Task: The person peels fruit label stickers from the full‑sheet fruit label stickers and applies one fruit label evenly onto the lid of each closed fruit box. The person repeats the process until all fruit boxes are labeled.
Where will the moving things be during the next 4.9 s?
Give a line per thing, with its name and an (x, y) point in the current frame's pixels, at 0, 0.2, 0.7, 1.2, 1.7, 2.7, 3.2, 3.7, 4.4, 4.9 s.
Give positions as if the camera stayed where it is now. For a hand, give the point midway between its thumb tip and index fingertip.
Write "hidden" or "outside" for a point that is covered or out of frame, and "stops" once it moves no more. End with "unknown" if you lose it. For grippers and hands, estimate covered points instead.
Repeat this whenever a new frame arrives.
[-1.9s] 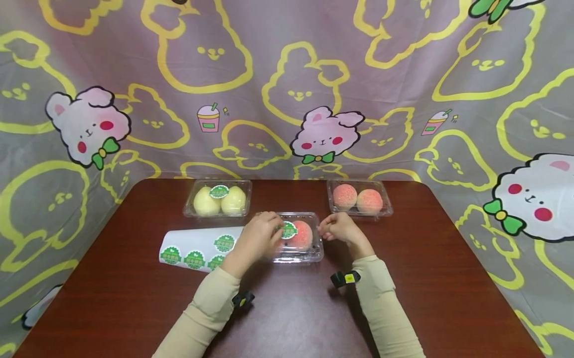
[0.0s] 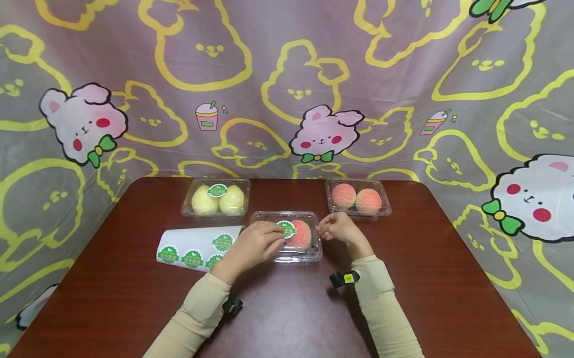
round green fruit label sticker: (286, 230) (285, 230) (285, 230) (285, 230) (285, 230) (284, 229) (287, 223) (288, 218) stops
clear plastic box of peaches: (287, 239) (287, 239) (287, 239) (287, 239) (287, 239) (284, 237) (287, 232) (288, 225) stops
left hand: (284, 240) (280, 239) (277, 235) (262, 225) (249, 224) (249, 236) (252, 231) (254, 223) (251, 237) (252, 235)

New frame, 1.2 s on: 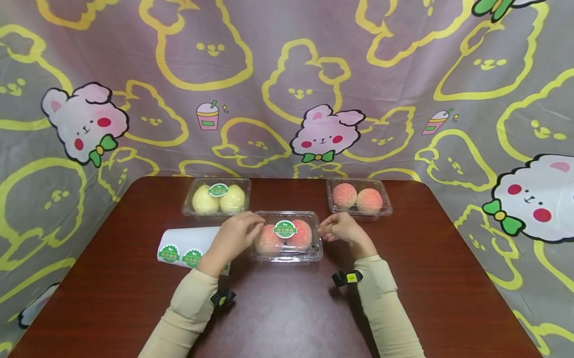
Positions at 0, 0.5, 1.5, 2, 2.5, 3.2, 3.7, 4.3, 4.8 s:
round green fruit label sticker: (285, 230) (285, 230) (285, 229) (288, 223) (288, 218) (288, 217) (288, 215) (288, 206) (289, 200)
clear plastic box of peaches: (286, 238) (286, 238) (285, 237) (288, 232) (288, 225) (288, 225) (288, 223) (288, 213) (289, 208)
left hand: (263, 225) (249, 223) (249, 236) (252, 230) (254, 222) (252, 236) (253, 234) (256, 223) (256, 219)

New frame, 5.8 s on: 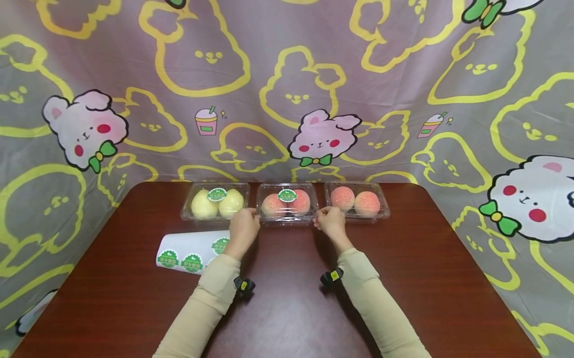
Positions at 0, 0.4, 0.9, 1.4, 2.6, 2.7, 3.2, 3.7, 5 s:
left hand: (257, 214) (257, 213) (256, 216) (268, 219) (312, 232) (316, 233) (331, 231) (335, 225) (335, 216)
right hand: (318, 213) (317, 212) (320, 213) (330, 209) (355, 206) (358, 206) (373, 207) (387, 210) (389, 214)

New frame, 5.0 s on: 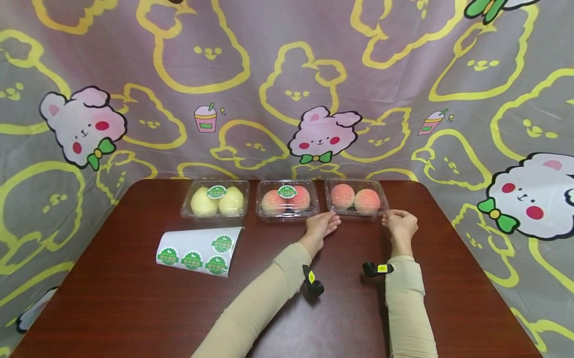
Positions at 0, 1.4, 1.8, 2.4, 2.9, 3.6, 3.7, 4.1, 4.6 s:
clear plastic box of peaches: (356, 199) (359, 206) (358, 208) (359, 217) (358, 218) (359, 217) (359, 218) (359, 220) (360, 225)
left hand: (335, 214) (333, 221) (333, 224) (332, 233) (329, 222) (328, 221) (328, 222) (328, 223) (329, 229)
right hand: (388, 212) (393, 217) (394, 219) (398, 231) (397, 224) (393, 217) (393, 218) (394, 221) (394, 227)

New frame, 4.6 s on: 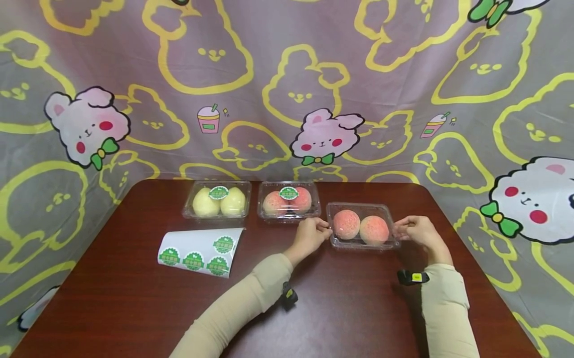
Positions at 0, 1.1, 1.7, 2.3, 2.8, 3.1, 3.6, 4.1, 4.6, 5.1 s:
clear plastic box of peaches: (361, 227) (362, 233) (361, 237) (357, 240) (351, 242) (347, 244) (338, 245) (333, 245) (325, 246) (317, 245)
left hand: (330, 231) (329, 231) (327, 235) (323, 239) (316, 243) (311, 244) (303, 245) (297, 245) (289, 246) (279, 245)
right hand: (396, 229) (396, 232) (394, 236) (391, 240) (385, 242) (380, 243) (373, 244) (367, 244) (360, 244) (352, 244)

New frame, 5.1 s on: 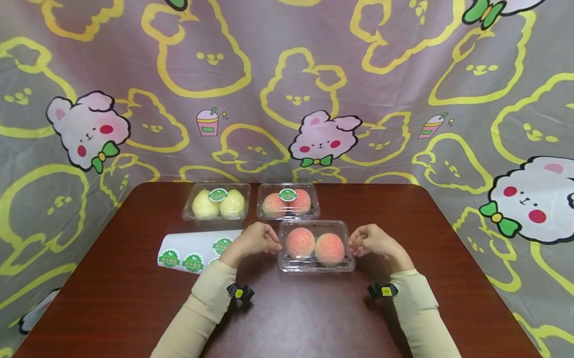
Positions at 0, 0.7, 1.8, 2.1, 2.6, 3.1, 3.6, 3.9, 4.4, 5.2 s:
clear plastic box of peaches: (316, 247) (305, 247) (295, 247) stops
white sheet of green label stickers: (199, 252) (199, 252) (199, 252) (199, 252) (199, 252) (199, 252) (200, 252) (201, 253) (203, 248) (214, 227)
left hand: (278, 247) (266, 248) (248, 240) (239, 234) (212, 227) (196, 233) (202, 239) (202, 241) (204, 238) (211, 216)
right hand: (351, 245) (340, 245) (331, 244) (331, 244) (330, 244) (331, 244) (330, 244) (330, 243) (331, 235) (314, 228)

